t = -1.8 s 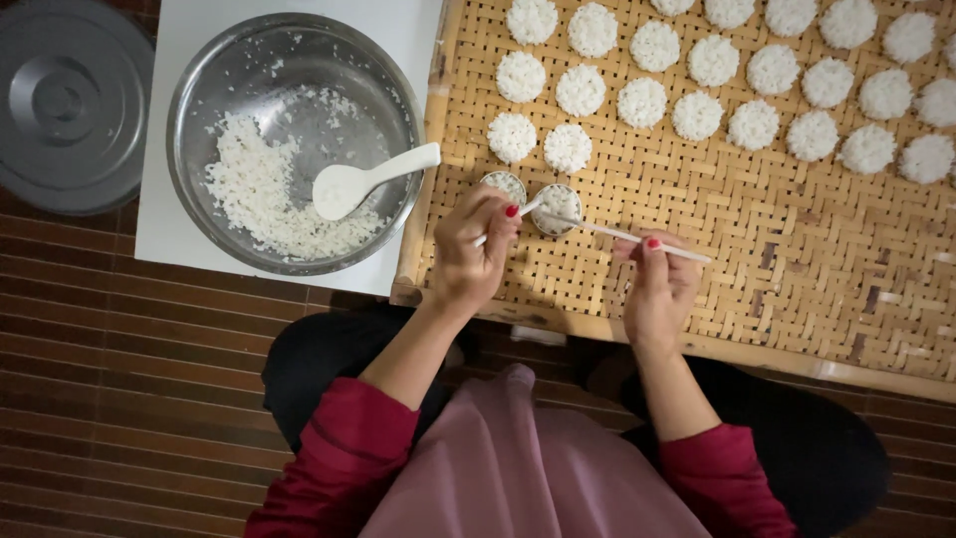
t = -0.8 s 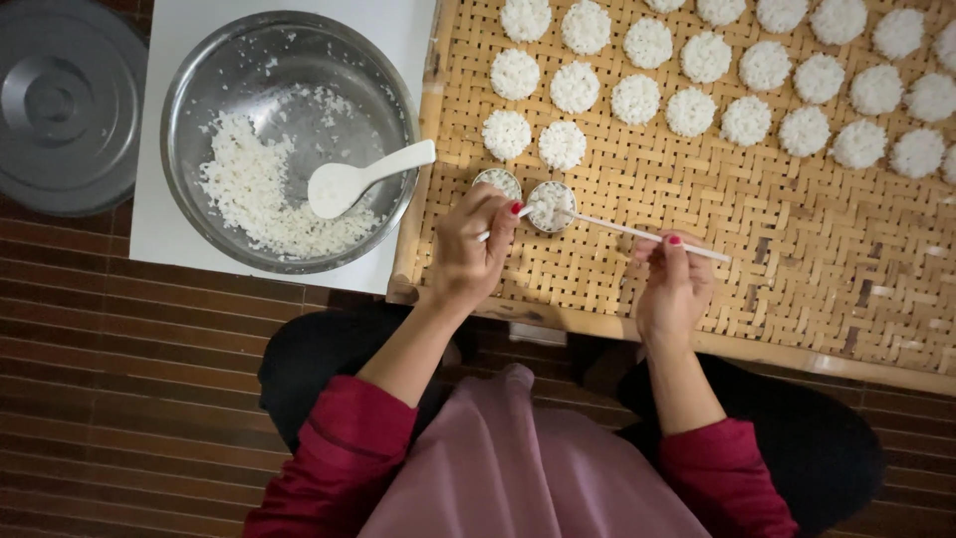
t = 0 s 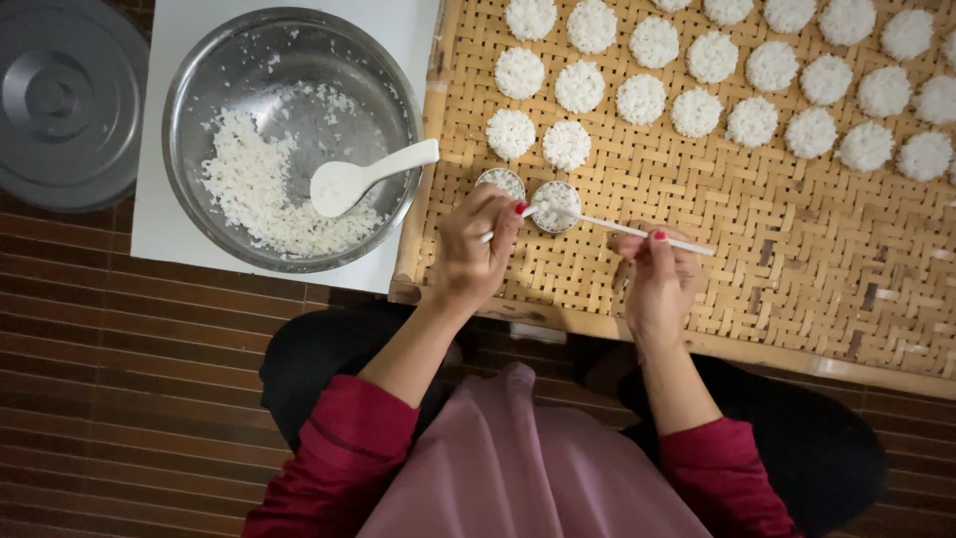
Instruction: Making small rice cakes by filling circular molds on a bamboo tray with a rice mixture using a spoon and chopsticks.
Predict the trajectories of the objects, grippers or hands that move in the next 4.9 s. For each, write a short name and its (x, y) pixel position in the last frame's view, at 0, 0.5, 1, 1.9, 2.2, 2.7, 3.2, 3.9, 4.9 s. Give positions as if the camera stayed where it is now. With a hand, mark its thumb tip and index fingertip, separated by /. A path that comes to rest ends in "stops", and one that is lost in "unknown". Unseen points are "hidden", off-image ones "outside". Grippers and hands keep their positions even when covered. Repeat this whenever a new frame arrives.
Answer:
white chopstick: (629, 230) (628, 229) (642, 220) (648, 219) (636, 223) (626, 222) (625, 224) (634, 230) (656, 235)
right hand: (665, 230)/(656, 229) (660, 231)/(649, 226) (671, 225)/(657, 221) (679, 221)/(665, 217) (670, 226)/(656, 223) (659, 225)/(648, 221) (653, 226)/(640, 222) (663, 228)/(654, 226) (686, 229)/(678, 228)

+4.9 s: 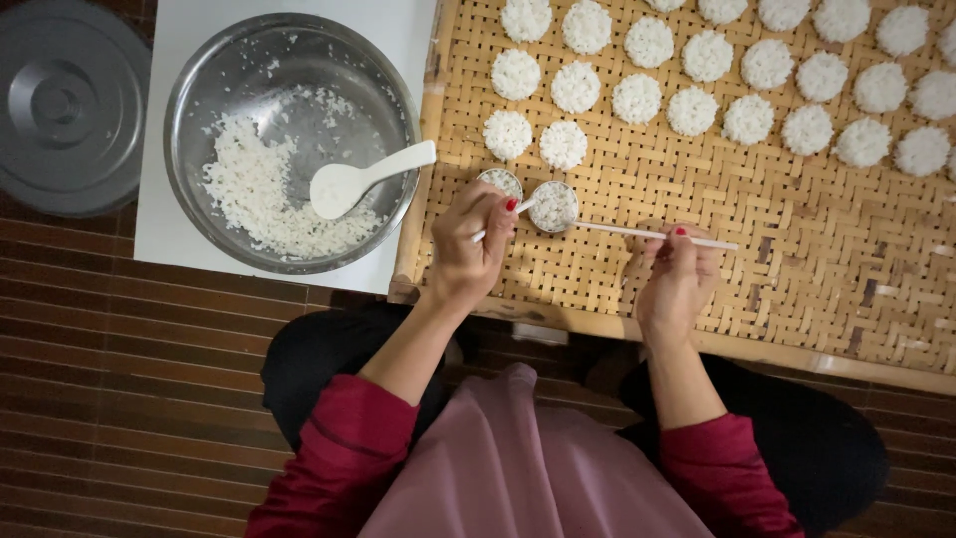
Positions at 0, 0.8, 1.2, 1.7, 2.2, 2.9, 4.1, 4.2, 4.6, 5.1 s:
white chopstick: (505, 218) (506, 221) (505, 221) (506, 220) (506, 220) (512, 219) (453, 201) (443, 200) (428, 200) (441, 229)
white chopstick: (651, 235) (647, 226) (660, 225) (663, 232) (708, 254) (718, 275) (637, 229) (629, 228) (626, 223) (613, 228)
left hand: (511, 197)/(511, 237) (516, 202)/(515, 238) (514, 199)/(516, 235) (514, 199)/(513, 236) (515, 198)/(516, 234) (523, 201)/(520, 226) (434, 179)/(464, 207) (421, 179)/(458, 205) (400, 178)/(445, 199) (445, 179)/(484, 190)
right hand: (681, 228)/(673, 227) (681, 225)/(669, 222) (691, 222)/(680, 219) (698, 227)/(688, 229) (745, 238)/(736, 245) (744, 266)/(734, 265) (667, 229)/(653, 228) (664, 228)/(650, 228) (654, 223)/(639, 222) (638, 232)/(620, 231)

